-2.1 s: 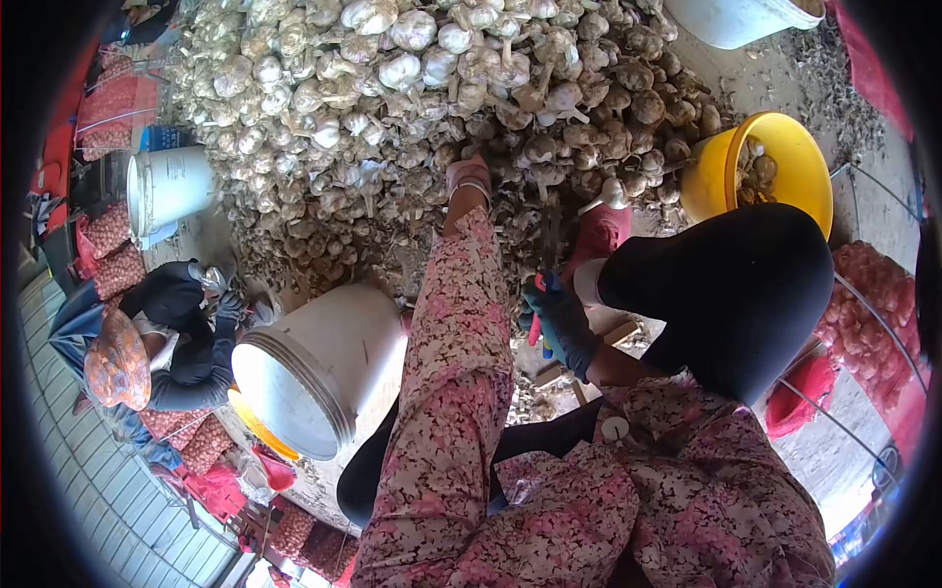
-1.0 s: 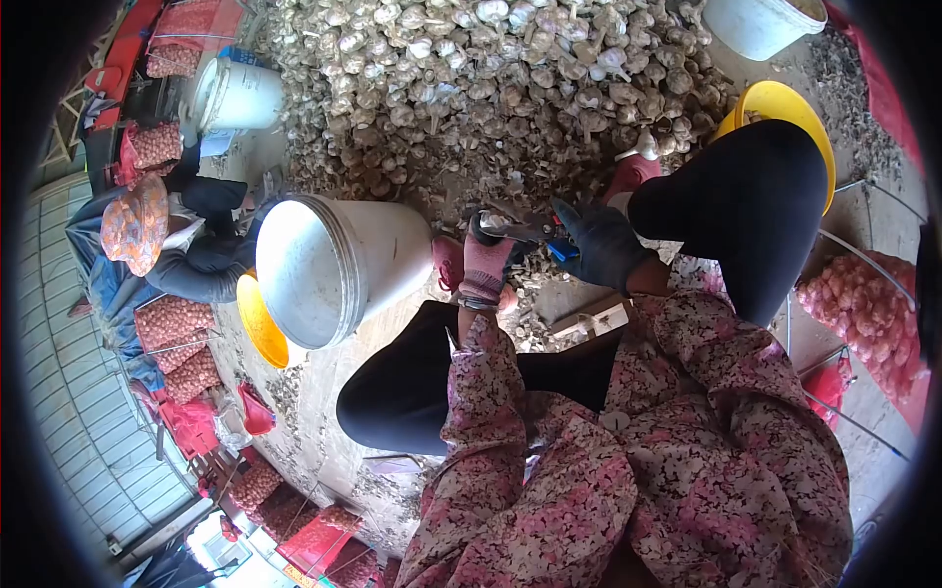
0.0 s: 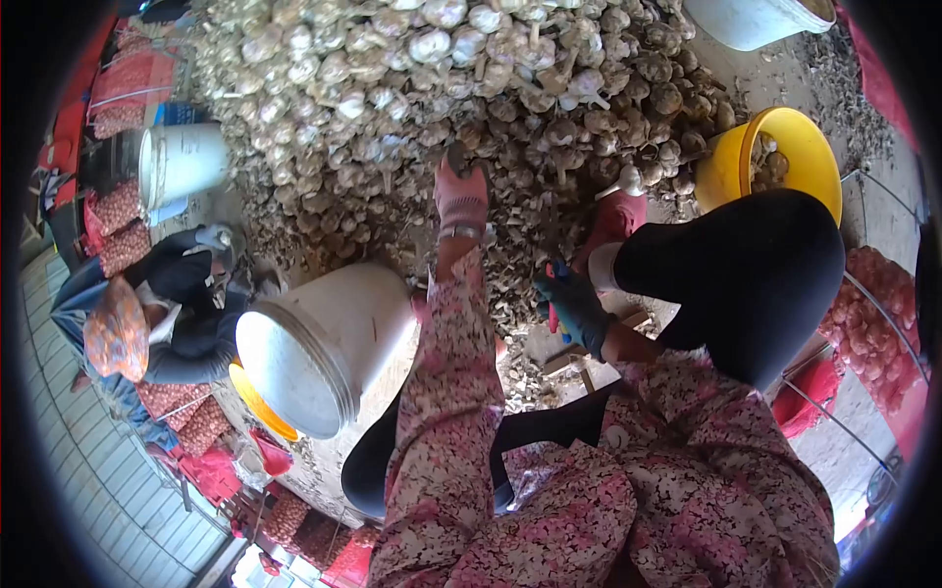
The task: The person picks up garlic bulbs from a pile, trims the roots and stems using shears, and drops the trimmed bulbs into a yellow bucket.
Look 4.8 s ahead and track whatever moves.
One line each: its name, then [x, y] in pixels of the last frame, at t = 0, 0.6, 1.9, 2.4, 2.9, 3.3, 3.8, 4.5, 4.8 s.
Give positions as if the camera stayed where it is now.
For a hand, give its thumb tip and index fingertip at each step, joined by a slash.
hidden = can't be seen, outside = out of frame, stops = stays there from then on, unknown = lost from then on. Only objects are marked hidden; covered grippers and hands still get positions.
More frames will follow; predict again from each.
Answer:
shears with red and blue handles: [551, 270] [526, 250] [555, 288] [579, 254] [525, 287] [523, 344] [553, 290] [535, 260] [520, 303]
garlic bulb: [461, 154] [465, 215] [293, 404] hidden hidden hidden hidden hidden hidden
garlic bulb: hidden hidden hidden [516, 162] [457, 289] [466, 348] [277, 368] hidden hidden
garlic bulb: hidden hidden hidden hidden hidden hidden hidden [484, 224] [465, 277]
left hand: [480, 162]/[459, 145] [480, 234]/[467, 208] [333, 361]/[316, 338] [527, 197]/[495, 174] [454, 304]/[453, 286] [446, 356]/[462, 343] [422, 290]/[403, 282] [489, 234]/[482, 215] [479, 292]/[466, 272]
right hand: [534, 274]/[539, 281] [533, 271]/[548, 234] [545, 288]/[535, 302] [557, 257]/[559, 264] [519, 314]/[530, 292] [526, 375]/[528, 348] [530, 309]/[535, 317] [531, 289]/[545, 260] [543, 325]/[543, 273]

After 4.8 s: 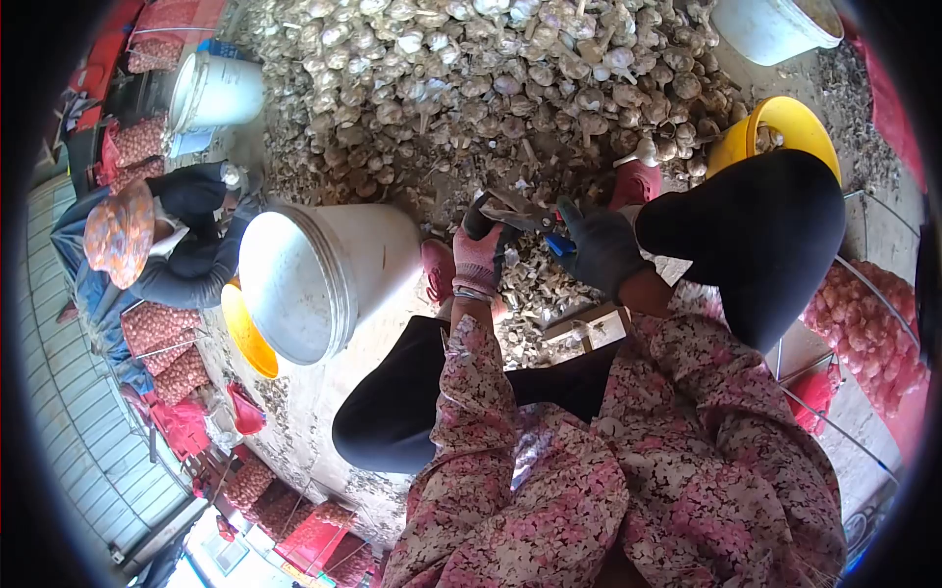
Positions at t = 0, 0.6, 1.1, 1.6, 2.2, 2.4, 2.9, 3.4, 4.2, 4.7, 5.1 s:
shears with red and blue handles: [542, 225] [563, 246] [573, 200] [585, 175] [530, 253] [536, 259] [553, 236] [546, 260] [587, 219] [586, 194] [582, 193]
garlic bulb: [489, 204] [520, 241] hidden hidden hidden hidden hidden hidden hidden hidden hidden
garlic bulb: hidden hidden hidden [537, 148] [483, 231] [485, 237] [480, 246] [480, 246] [276, 292] hidden hidden
left hand: [500, 219]/[490, 200] [520, 262]/[511, 236] [544, 184]/[543, 179] [526, 153]/[537, 158] [452, 223]/[485, 205] [460, 235]/[482, 223] [473, 234]/[492, 224] [472, 254]/[477, 237] [301, 272]/[249, 292] [579, 222]/[558, 197] [553, 223]/[553, 230]
right hand: [562, 250]/[567, 198] [568, 256]/[579, 246] [559, 225]/[564, 214] [570, 195]/[576, 180] [542, 278]/[552, 224] [550, 287]/[554, 230] [552, 253]/[563, 245] [557, 285]/[564, 243] [563, 235]/[565, 245] [563, 217]/[570, 214] [561, 211]/[561, 208]

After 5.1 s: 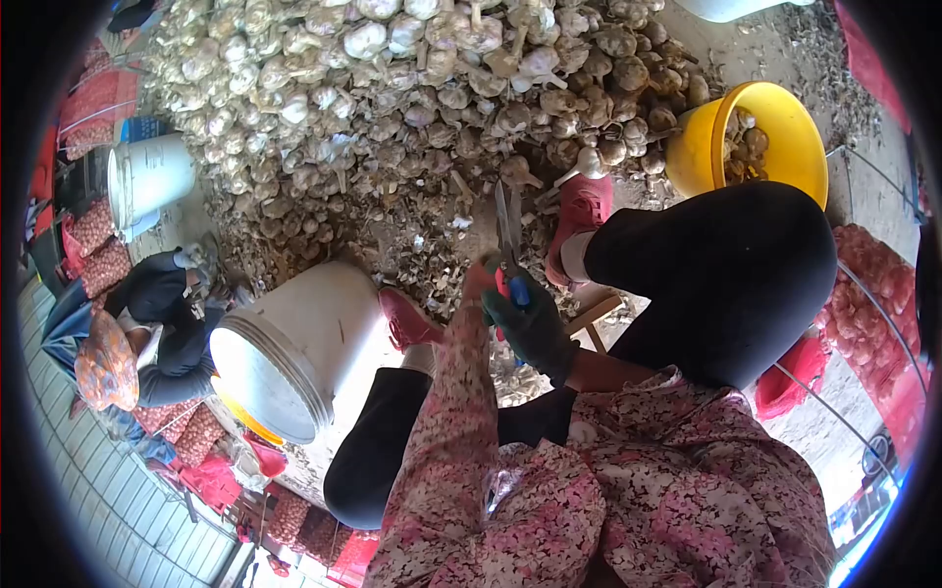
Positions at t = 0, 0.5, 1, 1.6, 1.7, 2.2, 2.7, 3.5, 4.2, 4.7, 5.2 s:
shears with red and blue handles: [512, 262] [532, 239] [477, 323] [484, 345] [481, 342] [499, 294] [499, 251] [480, 309] [485, 338] [506, 308] [525, 288]
garlic bulb: [515, 171] [482, 182] [410, 320] [391, 364] [414, 359] [258, 436] hidden hidden hidden hidden hidden
garlic bulb: hidden hidden hidden hidden hidden hidden [442, 147] [422, 292] [432, 331] [414, 382] [373, 308]
left hand: [501, 253]/[506, 254] [496, 197]/[480, 181] [439, 325]/[389, 297] [400, 373]/[392, 342] [413, 371]/[410, 337] [293, 414]/[278, 367] [441, 151]/[433, 165] [438, 308]/[417, 276] [455, 339]/[433, 312] [429, 396]/[421, 365] [366, 313]/[369, 289]
right hand: [490, 294]/[492, 280] [511, 275]/[516, 235] [505, 346]/[492, 291] [483, 374]/[486, 337] [480, 377]/[482, 343] [485, 315]/[469, 333] [481, 283]/[497, 263] [499, 334]/[503, 275] [509, 363]/[497, 307] [523, 328]/[534, 309] [500, 302]/[509, 315]

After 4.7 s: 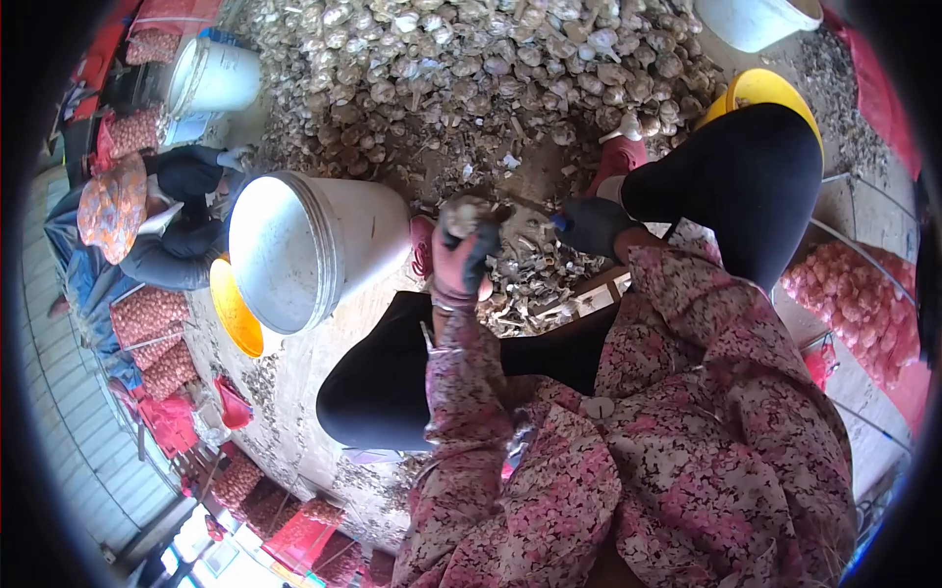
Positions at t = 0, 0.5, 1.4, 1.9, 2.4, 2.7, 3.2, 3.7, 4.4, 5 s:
shears with red and blue handles: [548, 216] [571, 190] [556, 155] [540, 210] [529, 204] [533, 210] [548, 203] [583, 157] [584, 134] [534, 229]
garlic bulb: [465, 216] [435, 166] hidden hidden hidden hidden hidden hidden hidden hidden
garlic bulb: hidden hidden [500, 142] [473, 203] [473, 185] [482, 183] [434, 208] hidden hidden hidden
white garlic bulb with stem: [629, 125] [629, 125] [629, 125] [629, 125] [629, 125] [629, 125] [629, 125] [629, 125] [524, 127] [487, 212]
left hand: [477, 231]/[475, 203] [427, 169]/[438, 149] [515, 138]/[507, 134] [485, 204]/[471, 188] [478, 201]/[472, 178] [494, 199]/[483, 177] [411, 217]/[421, 200] [524, 148]/[514, 135] [547, 139]/[533, 124] [509, 223]/[472, 202]
right hand: [562, 235]/[572, 224] [548, 195]/[553, 214] [562, 178]/[579, 143] [536, 232]/[543, 216] [539, 236]/[543, 186] [544, 236]/[544, 203] [547, 225]/[556, 223] [567, 177]/[569, 171] [586, 159]/[605, 118] [544, 247]/[549, 220]

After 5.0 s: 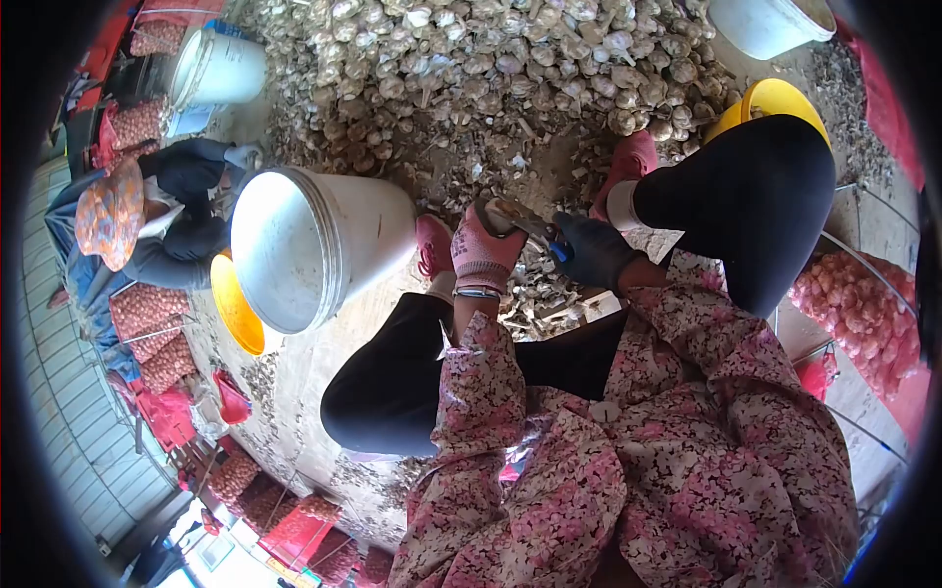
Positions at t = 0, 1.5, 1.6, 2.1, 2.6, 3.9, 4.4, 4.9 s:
shears with red and blue handles: [546, 234] [564, 177] [564, 175] [561, 180] hidden outside outside outside
left hand: [521, 226]/[483, 204] [440, 148]/[432, 143] [442, 139]/[429, 136] [442, 119]/[448, 116] [690, 74]/[671, 39] outside outside outside
right hand: [556, 252]/[562, 224] [546, 185]/[548, 197] [549, 182]/[549, 193] [545, 188]/[546, 196] [577, 182]/[568, 185] outside outside outside

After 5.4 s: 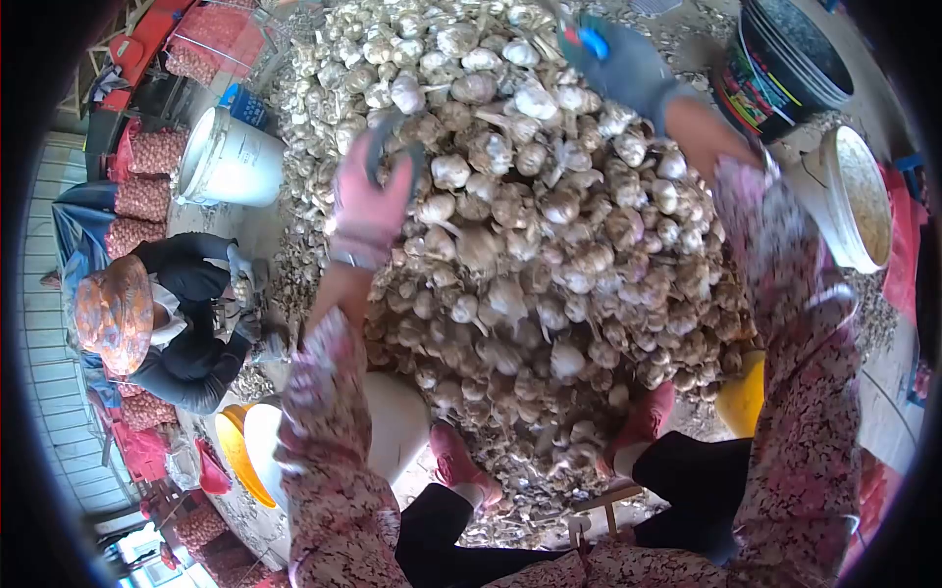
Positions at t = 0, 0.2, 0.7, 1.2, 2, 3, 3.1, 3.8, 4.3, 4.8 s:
shears with red and blue handles: [577, 29] [554, 31] [517, 36] [563, 183] [614, 477] [584, 475] [584, 481] [617, 503] [575, 487] [621, 468]
garlic bulb: hidden hidden hidden hidden hidden hidden hidden [518, 484] [514, 471] [515, 516]
left hand: [415, 153]/[401, 122] [424, 43]/[398, 33] [444, 63]/[422, 50] [540, 273]/[513, 221] [547, 485]/[536, 476] [628, 547]/[628, 547] [622, 544]/[621, 545] [531, 491]/[501, 480] [497, 476]/[508, 464] [491, 515]/[513, 508]
right hand: [560, 50]/[573, 36] [513, 11]/[525, 13] [509, 50]/[512, 38] [538, 207]/[558, 170] [604, 492]/[615, 477] [595, 490]/[608, 464] [592, 495]/[607, 468] [617, 523]/[635, 505] [575, 498]/[589, 478] [620, 477]/[632, 461]

